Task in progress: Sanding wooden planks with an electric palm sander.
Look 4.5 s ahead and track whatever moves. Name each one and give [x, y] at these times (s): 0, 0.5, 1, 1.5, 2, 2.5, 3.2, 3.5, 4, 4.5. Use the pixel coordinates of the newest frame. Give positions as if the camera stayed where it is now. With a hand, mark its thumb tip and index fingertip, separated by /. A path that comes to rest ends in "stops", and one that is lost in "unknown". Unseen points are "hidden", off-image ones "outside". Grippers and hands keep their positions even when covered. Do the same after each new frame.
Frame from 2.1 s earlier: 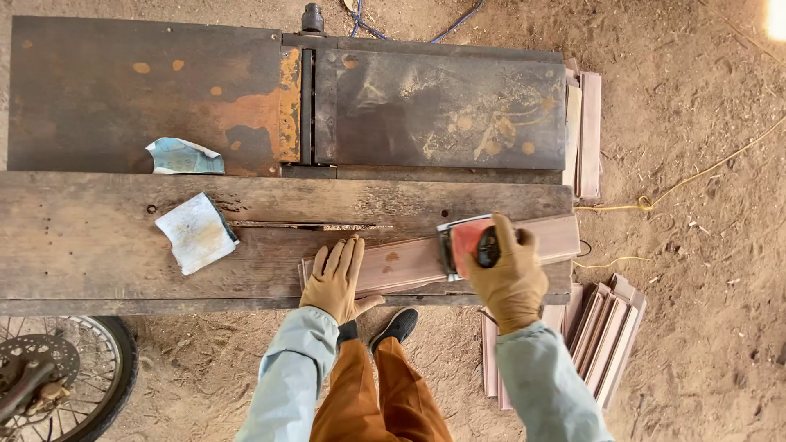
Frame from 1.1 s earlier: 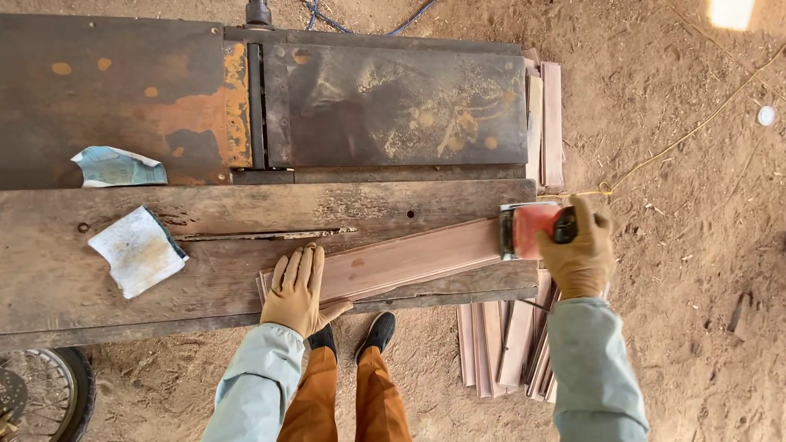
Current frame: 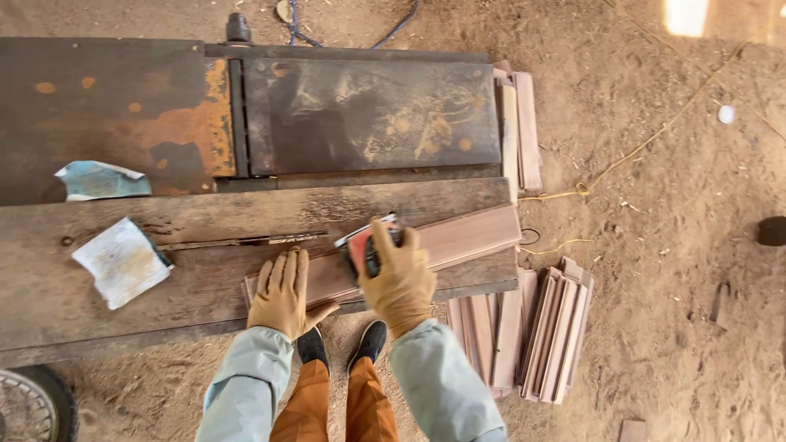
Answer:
red and black electric palm sander: [370, 249] [462, 238] [507, 229] [424, 243] [363, 271] [499, 230] [433, 245] [375, 267] [304, 291] [241, 309]
left hand: [338, 308]/[301, 251] [338, 306]/[302, 249] [337, 306]/[303, 250] [336, 307]/[301, 252] [336, 308]/[300, 252] [336, 310]/[300, 255] [328, 312]/[290, 256] [305, 307]/[279, 262] [237, 311]/[235, 316] [233, 310]/[229, 317]
right hand: [366, 265]/[372, 223] [467, 239]/[483, 204] [510, 231]/[535, 199] [424, 242]/[442, 214] [361, 292]/[362, 250] [504, 234]/[520, 197] [432, 246]/[451, 212] [374, 268]/[392, 229] [304, 291]/[316, 253] [240, 314]/[247, 268]

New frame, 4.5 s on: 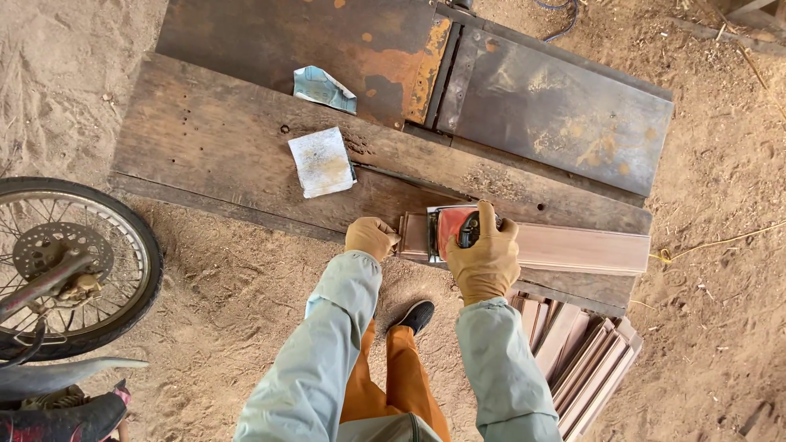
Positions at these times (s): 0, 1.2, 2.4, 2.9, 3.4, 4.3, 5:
red and black electric palm sander: [458, 232] [496, 235] [489, 228] [534, 234] [489, 235] [459, 226] [431, 222]
right hand: [453, 236]/[480, 202] [485, 226]/[517, 207] [480, 222]/[507, 205] [533, 236]/[564, 210] [487, 237]/[512, 206] [457, 233]/[477, 201] [424, 226]/[447, 196]

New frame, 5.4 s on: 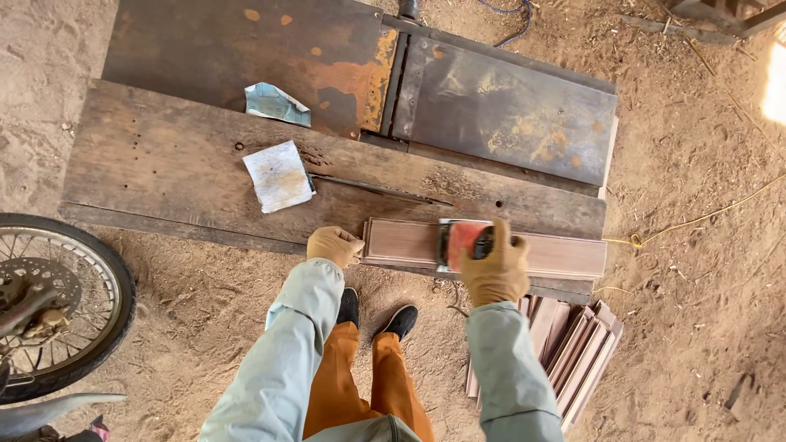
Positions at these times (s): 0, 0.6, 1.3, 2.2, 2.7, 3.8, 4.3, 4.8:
red and black electric palm sander: [468, 246] [478, 246] [387, 238] [490, 257] [582, 257] [532, 232] [600, 246] [624, 243]
left hand: [363, 240]/[356, 246] [363, 241]/[356, 246] [359, 242]/[353, 244] [361, 244]/[356, 248] [474, 274]/[475, 213] [469, 267]/[466, 211] [474, 266]/[469, 213] [476, 267]/[471, 213]
right hand: [466, 248]/[492, 217] [478, 247]/[505, 222] [377, 243]/[402, 214] [482, 245]/[516, 235] [582, 257]/[619, 238] [520, 248]/[537, 219] [603, 249]/[624, 233] [627, 247]/[657, 228]

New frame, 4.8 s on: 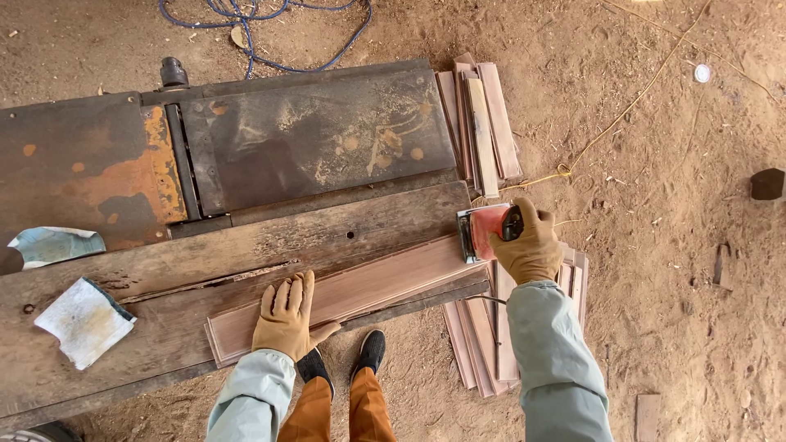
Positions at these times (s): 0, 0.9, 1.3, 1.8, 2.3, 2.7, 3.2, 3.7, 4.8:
red and black electric palm sander: [489, 231] [347, 299] [265, 338] [156, 376] [173, 374] [346, 312] [478, 266] [472, 264] [169, 376]
left hand: [340, 325]/[308, 273] [230, 352]/[186, 337] [208, 373]/[205, 378] [208, 368]/[206, 371] [207, 375]/[204, 377] [213, 375]/[209, 379] [218, 375]/[214, 378] [220, 377]/[216, 379] [210, 370]/[206, 374]
right hand: [495, 234]/[514, 202] [347, 305]/[358, 266] [265, 344]/[270, 303] [141, 382]/[153, 338] [154, 380]/[172, 342] [343, 313]/[357, 278] [482, 268]/[505, 233] [475, 265]/[494, 233] [161, 380]/[163, 338]

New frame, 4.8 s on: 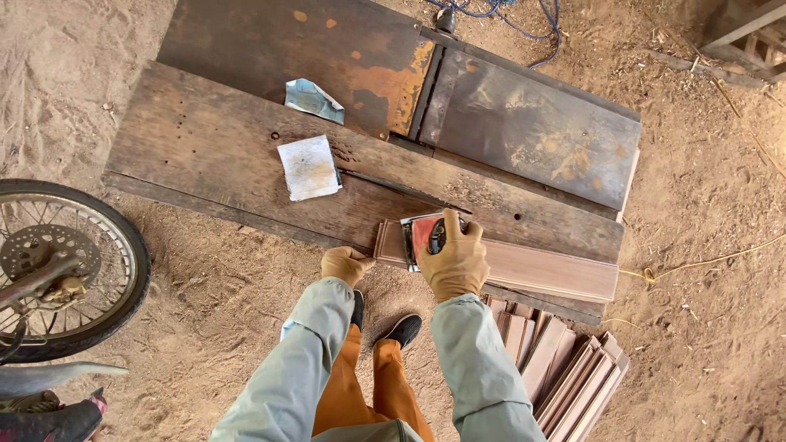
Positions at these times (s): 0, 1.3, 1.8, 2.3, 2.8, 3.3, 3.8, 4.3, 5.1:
red and black electric palm sander: [430, 239] [542, 260] [625, 279] [627, 281] [547, 265] [445, 245] [401, 249] [492, 254] [633, 280]
left hand: [372, 261]/[368, 262] [369, 264]/[363, 265] [372, 270]/[366, 272] [373, 268]/[368, 269] [376, 267]/[372, 269] [370, 265]/[364, 268] [353, 256]/[362, 261] [368, 264]/[363, 266] [365, 266]/[360, 268]
right hand: [421, 240]/[444, 212] [540, 260]/[571, 238] [628, 281]/[658, 264] [631, 280]/[656, 265] [548, 265]/[573, 241] [439, 249]/[464, 220] [389, 251]/[411, 229] [483, 244]/[512, 230] [635, 278]/[664, 265]

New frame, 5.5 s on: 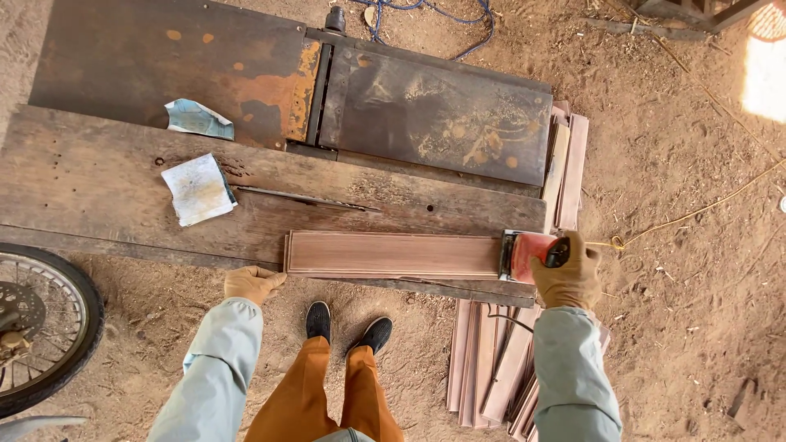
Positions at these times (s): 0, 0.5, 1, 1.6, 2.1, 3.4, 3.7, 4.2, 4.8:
red and black electric palm sander: [534, 255] [430, 251] [304, 241] [282, 238] [433, 253] [508, 106] [436, 88] [361, 128] [336, 117]
left hand: [284, 275]/[277, 279] [280, 272]/[276, 274] [286, 269]/[278, 275] [277, 273]/[273, 275] [279, 280]/[274, 283] [290, 273]/[283, 278] [336, 291]/[278, 258] [307, 306]/[286, 265] [292, 278]/[272, 239]
right hand: [533, 257]/[563, 236] [430, 252]/[454, 222] [288, 229]/[321, 215] [277, 259]/[291, 216] [434, 252]/[453, 232] [515, 120]/[525, 70] [449, 103]/[432, 67] [375, 134]/[347, 94] [348, 124]/[318, 83]

